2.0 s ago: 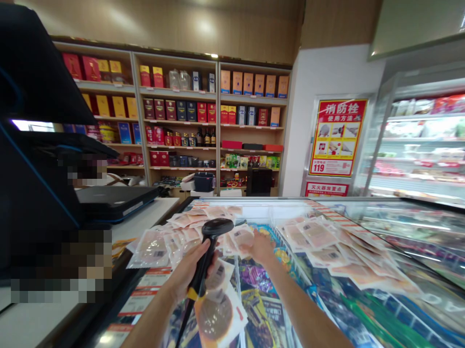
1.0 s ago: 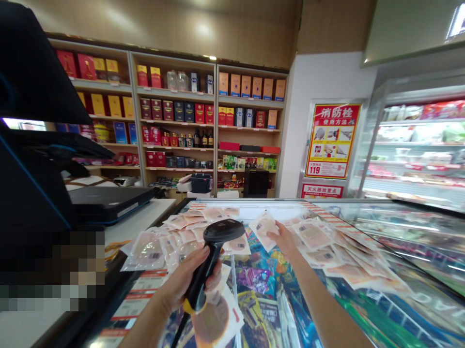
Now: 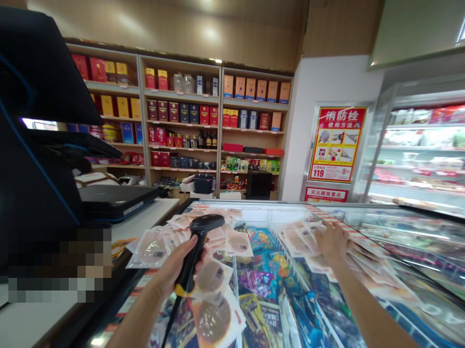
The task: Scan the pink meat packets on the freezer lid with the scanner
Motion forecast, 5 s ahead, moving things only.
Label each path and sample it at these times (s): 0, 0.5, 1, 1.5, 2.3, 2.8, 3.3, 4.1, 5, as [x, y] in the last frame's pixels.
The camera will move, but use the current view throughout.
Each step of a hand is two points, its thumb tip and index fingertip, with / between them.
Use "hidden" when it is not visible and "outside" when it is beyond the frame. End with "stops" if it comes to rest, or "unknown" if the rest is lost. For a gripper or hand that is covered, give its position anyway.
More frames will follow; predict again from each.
black and yellow barcode scanner: [196, 246] [194, 247] [202, 251] [207, 255] [210, 257] [206, 255] [200, 254] [192, 256] [211, 268]
pink meat packet: [238, 244] [234, 243] [247, 236] [258, 237] [253, 235] [266, 228] [313, 239] stops
pink meat packet: [213, 276] [213, 276] [213, 276] [213, 276] [213, 276] [213, 276] [213, 276] [208, 276] [263, 241]
left hand: [200, 237]/[207, 244] [196, 237]/[207, 239] [202, 240]/[211, 248] [210, 244]/[219, 252] [212, 245]/[223, 250] [207, 241]/[219, 248] [201, 243]/[211, 247] [194, 244]/[206, 248] [212, 257]/[220, 270]
right hand: [319, 229]/[322, 223] [231, 260]/[235, 244] [258, 243]/[255, 246] [266, 239]/[265, 235] [264, 237]/[264, 236] [278, 232]/[280, 230] [323, 232]/[330, 232] [212, 297]/[219, 263] [274, 234]/[272, 233]

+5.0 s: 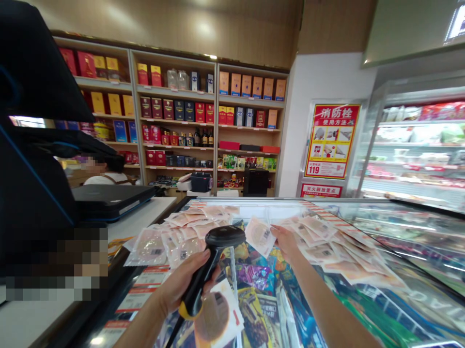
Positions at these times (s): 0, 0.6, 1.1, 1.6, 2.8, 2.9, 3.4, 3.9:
black and yellow barcode scanner: [209, 263] [207, 261] [194, 252] [187, 251] [178, 249] [181, 250] [211, 265] [209, 263]
pink meat packet: [260, 236] [261, 236] [315, 220] [315, 224] [314, 225] [314, 225] hidden hidden
pink meat packet: [216, 315] [216, 315] [216, 315] [216, 315] [229, 292] [239, 271] [259, 243] [260, 243]
left hand: [210, 252]/[218, 264] [209, 249]/[217, 258] [196, 242]/[207, 247] [189, 239]/[201, 242] [178, 237]/[193, 238] [182, 238]/[197, 239] [212, 254]/[217, 273] [210, 251]/[216, 267]
right hand: [270, 229]/[269, 228] [273, 229]/[271, 227] [326, 223]/[328, 220] [319, 225]/[326, 220] [243, 274]/[243, 273] [251, 255]/[251, 256] [269, 231]/[267, 230] [270, 231]/[268, 230]

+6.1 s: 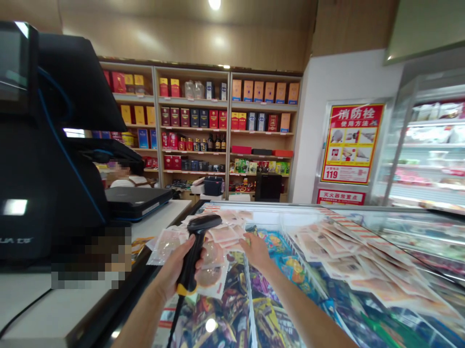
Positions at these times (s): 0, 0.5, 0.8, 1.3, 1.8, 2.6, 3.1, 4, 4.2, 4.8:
black and yellow barcode scanner: [195, 248] [198, 248] [215, 259] [225, 267] [226, 264] [213, 257] [212, 258] [224, 265] [224, 266] [214, 257]
pink meat packet: [228, 236] [229, 236] [268, 238] [276, 238] [288, 241] [308, 245] [308, 245] hidden hidden hidden
pink meat packet: hidden hidden [250, 248] [250, 248] [250, 248] [250, 248] [244, 245] [276, 238] [282, 237] [308, 234]
left hand: [196, 237]/[206, 239] [200, 238]/[210, 239] [217, 247]/[228, 250] [226, 256]/[237, 263] [228, 255]/[234, 263] [215, 245]/[223, 255] [214, 246]/[225, 252] [226, 254]/[236, 261] [226, 255]/[235, 261] [216, 245]/[225, 251]
right hand: [242, 240]/[242, 237] [235, 237]/[238, 239] [279, 234]/[279, 233] [288, 234]/[288, 234] unknown

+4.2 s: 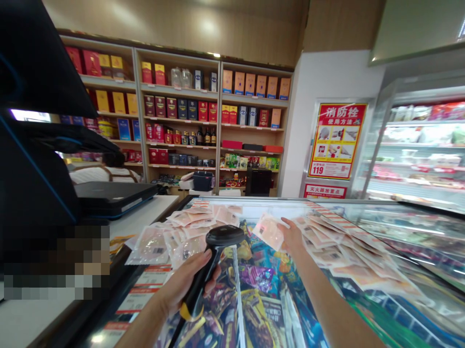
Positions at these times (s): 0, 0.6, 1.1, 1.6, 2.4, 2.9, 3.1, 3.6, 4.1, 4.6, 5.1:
black and yellow barcode scanner: [210, 263] [199, 254] [190, 251] [189, 250] [200, 257] [206, 261] [206, 261] [196, 255] [187, 252] [180, 251] [194, 257]
pink meat packet: [270, 231] [295, 227] [292, 233] [292, 233] [292, 233] hidden hidden hidden hidden hidden hidden
pink meat packet: hidden [225, 234] [225, 234] [223, 236] [247, 236] [263, 225] [263, 224] [301, 224] stops
left hand: [212, 252]/[222, 257] [201, 242]/[211, 247] [193, 240]/[201, 246] [192, 240]/[199, 248] [202, 244]/[212, 253] [208, 252]/[210, 268] [209, 252]/[212, 266] [199, 243]/[210, 248] [190, 240]/[201, 245] [184, 238]/[191, 244] [199, 243]/[204, 258]
right hand: [277, 224]/[281, 218] [302, 221]/[306, 218] [287, 223]/[285, 217] [229, 247]/[228, 242] [261, 230]/[261, 229] [275, 223]/[278, 219] [275, 222]/[278, 218] [309, 222]/[311, 217] [286, 220]/[285, 215] [228, 239]/[229, 234] [251, 230]/[248, 232]

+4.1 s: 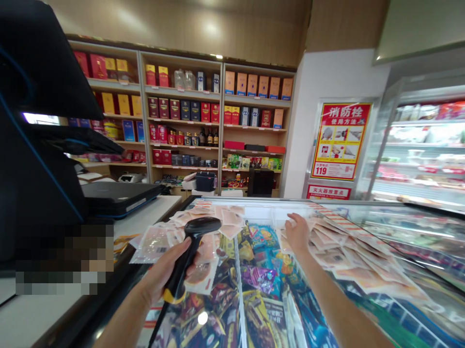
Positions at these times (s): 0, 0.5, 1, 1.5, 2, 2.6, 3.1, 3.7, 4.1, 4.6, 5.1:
black and yellow barcode scanner: [190, 251] [182, 250] [197, 257] [204, 261] [206, 262] [207, 260] [205, 259] [202, 255] [200, 254] [195, 251] [193, 249]
pink meat packet: [231, 230] [226, 231] [240, 230] [258, 229] [264, 225] [265, 225] [265, 227] [302, 228] stops
left hand: [193, 239]/[203, 245] [187, 237]/[194, 244] [201, 243]/[206, 257] [208, 248]/[212, 261] [211, 251]/[212, 266] [211, 251]/[212, 266] [210, 246]/[217, 252] [206, 243]/[211, 253] [206, 244]/[206, 258] [200, 239]/[205, 248] [197, 236]/[204, 245]
right hand: [289, 221]/[287, 216] [230, 239]/[231, 234] [252, 231]/[250, 232] [268, 236]/[268, 232] [272, 232]/[273, 228] [273, 233]/[274, 229] [274, 232]/[275, 230] [317, 223]/[321, 224] [331, 224]/[329, 226] [247, 224]/[248, 222] [237, 229]/[238, 230]

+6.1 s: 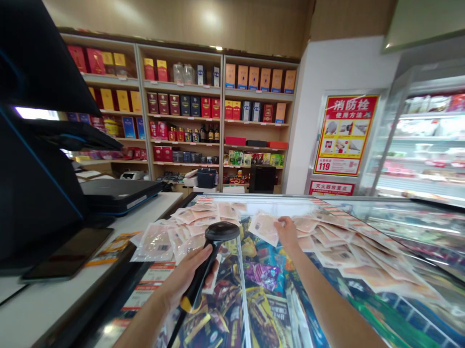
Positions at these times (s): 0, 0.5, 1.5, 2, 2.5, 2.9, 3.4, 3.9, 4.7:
black and yellow barcode scanner: [208, 257] [207, 257] [194, 250] [192, 242] [195, 249] [202, 253] [209, 258] [211, 264] [220, 271]
pink meat packet: [265, 227] [272, 224] [300, 226] stops
pink meat packet: [237, 207] [237, 207] [237, 207] [227, 208] [230, 229] [231, 261] [239, 263] [239, 270] [269, 238]
pink meat packet: [226, 211] [226, 211] [226, 211] [215, 208] [217, 231] [213, 266] [227, 278] stops
left hand: [213, 245]/[221, 252] [212, 244]/[220, 251] [199, 237]/[207, 245] [194, 232]/[202, 239] [198, 232]/[204, 242] [206, 237]/[214, 244] [214, 244]/[220, 253] [216, 250]/[223, 260] [224, 258]/[232, 265]
right hand: [277, 223]/[277, 221] [283, 218]/[284, 216] [287, 208]/[288, 203] [226, 203]/[230, 202] [227, 223]/[227, 221] [236, 238]/[237, 230] [243, 235]/[245, 227] [249, 266]/[252, 256] [274, 229]/[273, 230]

